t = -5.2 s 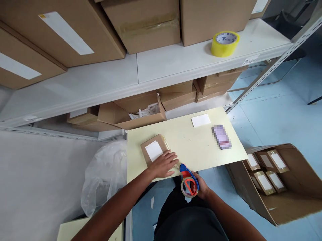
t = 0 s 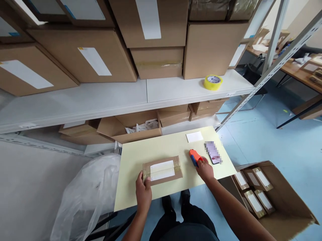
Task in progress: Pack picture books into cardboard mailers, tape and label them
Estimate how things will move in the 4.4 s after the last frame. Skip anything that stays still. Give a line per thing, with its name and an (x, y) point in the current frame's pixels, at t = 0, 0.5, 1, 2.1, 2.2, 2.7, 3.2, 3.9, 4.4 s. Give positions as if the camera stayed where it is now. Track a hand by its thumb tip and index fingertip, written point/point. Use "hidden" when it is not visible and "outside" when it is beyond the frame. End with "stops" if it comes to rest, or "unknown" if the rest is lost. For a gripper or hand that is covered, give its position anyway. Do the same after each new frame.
orange and blue tape dispenser: (197, 159) (189, 85) (182, 86) stops
white shipping label: (194, 137) (194, 137) (194, 137) (194, 137) (194, 137) (194, 137) (192, 135) (188, 137) (184, 137)
left hand: (147, 177)/(142, 171) (160, 175)/(161, 168) (161, 174)/(163, 173) (181, 139)/(182, 140) (180, 137)/(182, 139) (187, 141)/(188, 139) (187, 141)/(187, 143) (186, 135)/(186, 138) (175, 136)/(175, 137)
right hand: (198, 167)/(197, 164) (196, 97)/(195, 92) (188, 92)/(185, 88) (191, 145)/(190, 138) (190, 145)/(190, 138) (191, 146)/(190, 138) (193, 144)/(195, 139) (189, 142)/(189, 135) (193, 141)/(187, 135)

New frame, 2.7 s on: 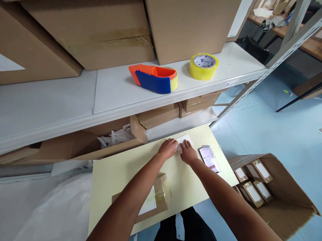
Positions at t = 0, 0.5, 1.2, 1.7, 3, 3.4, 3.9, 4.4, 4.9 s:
white shipping label: (183, 141) (182, 142) (177, 146) (172, 146) (107, 238) hidden hidden hidden hidden
label backing paper: hidden hidden hidden hidden hidden hidden hidden outside (94, 155)
left hand: (177, 149)/(178, 146) (177, 148)/(178, 150) (175, 142)/(176, 145) (161, 145)/(162, 145) (91, 218)/(102, 210) outside unknown
right hand: (182, 153)/(181, 143) (184, 152)/(187, 143) (180, 148)/(179, 140) (185, 147)/(178, 140) (149, 179)/(147, 173) outside unknown

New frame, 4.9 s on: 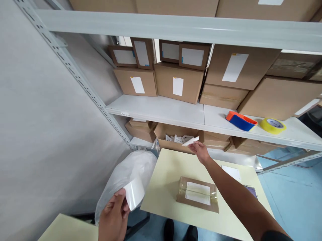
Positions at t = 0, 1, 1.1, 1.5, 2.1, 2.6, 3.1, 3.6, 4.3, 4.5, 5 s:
white shipping label: (134, 193) (189, 204) (195, 207) (210, 222) (215, 233) (207, 219) (203, 208) (201, 194) stops
left hand: (127, 189)/(124, 198) (182, 200)/(181, 197) (185, 204)/(186, 199) (197, 206)/(193, 213) (207, 224)/(203, 226) (201, 227)/(196, 228) (192, 204)/(189, 198) (191, 191)/(189, 186) (191, 191)/(191, 185) (190, 192)/(190, 185) (190, 194)/(192, 184)
right hand: (191, 141)/(191, 145) (185, 202)/(185, 200) (190, 205)/(191, 203) (206, 226)/(207, 211) (208, 238)/(206, 225) (217, 223)/(215, 217) (214, 207)/(211, 204) (210, 197)/(208, 191) (210, 195)/(208, 189) (209, 196)/(208, 190) (210, 202)/(208, 188)

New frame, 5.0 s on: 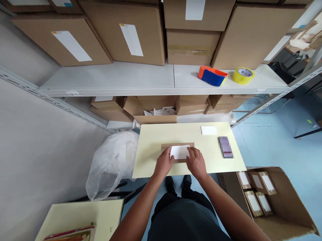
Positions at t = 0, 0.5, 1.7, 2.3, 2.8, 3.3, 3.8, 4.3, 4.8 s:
small cardboard mailer box: (178, 152) (178, 152) (178, 152) (178, 152) (178, 152) (178, 152) (176, 154) (223, 171) (307, 240)
white shipping label: (180, 152) (178, 152) (178, 152) (178, 152) (178, 152) (178, 152) (177, 153) (226, 173) (306, 240)
left hand: (171, 156)/(172, 148) (168, 155)/(168, 146) (177, 162)/(174, 147) (170, 161)/(170, 147) (170, 161)/(172, 148) (172, 163)/(168, 151) (168, 154)/(163, 149) (203, 164)/(193, 149) (266, 207)/(263, 196)
right hand: (188, 156)/(186, 147) (180, 166)/(180, 151) (187, 160)/(189, 144) (184, 161)/(182, 147) (189, 159)/(187, 146) (189, 165)/(188, 149) (186, 156)/(192, 150) (223, 180)/(234, 170) outside

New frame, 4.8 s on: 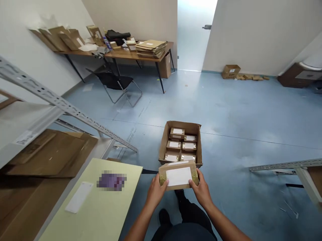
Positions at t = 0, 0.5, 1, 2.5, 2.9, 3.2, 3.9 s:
small cardboard mailer box: (179, 175) (185, 162) (175, 138) hidden hidden hidden hidden
white shipping label: (179, 176) (185, 162) (175, 136) hidden hidden hidden hidden
left hand: (165, 180)/(162, 174) (173, 166)/(169, 159) (168, 144)/(162, 138) outside outside outside outside
right hand: (191, 180)/(195, 168) (197, 168)/(201, 159) (185, 150)/(189, 146) (98, 240)/(104, 226) outside/(115, 233) outside/(118, 234) outside

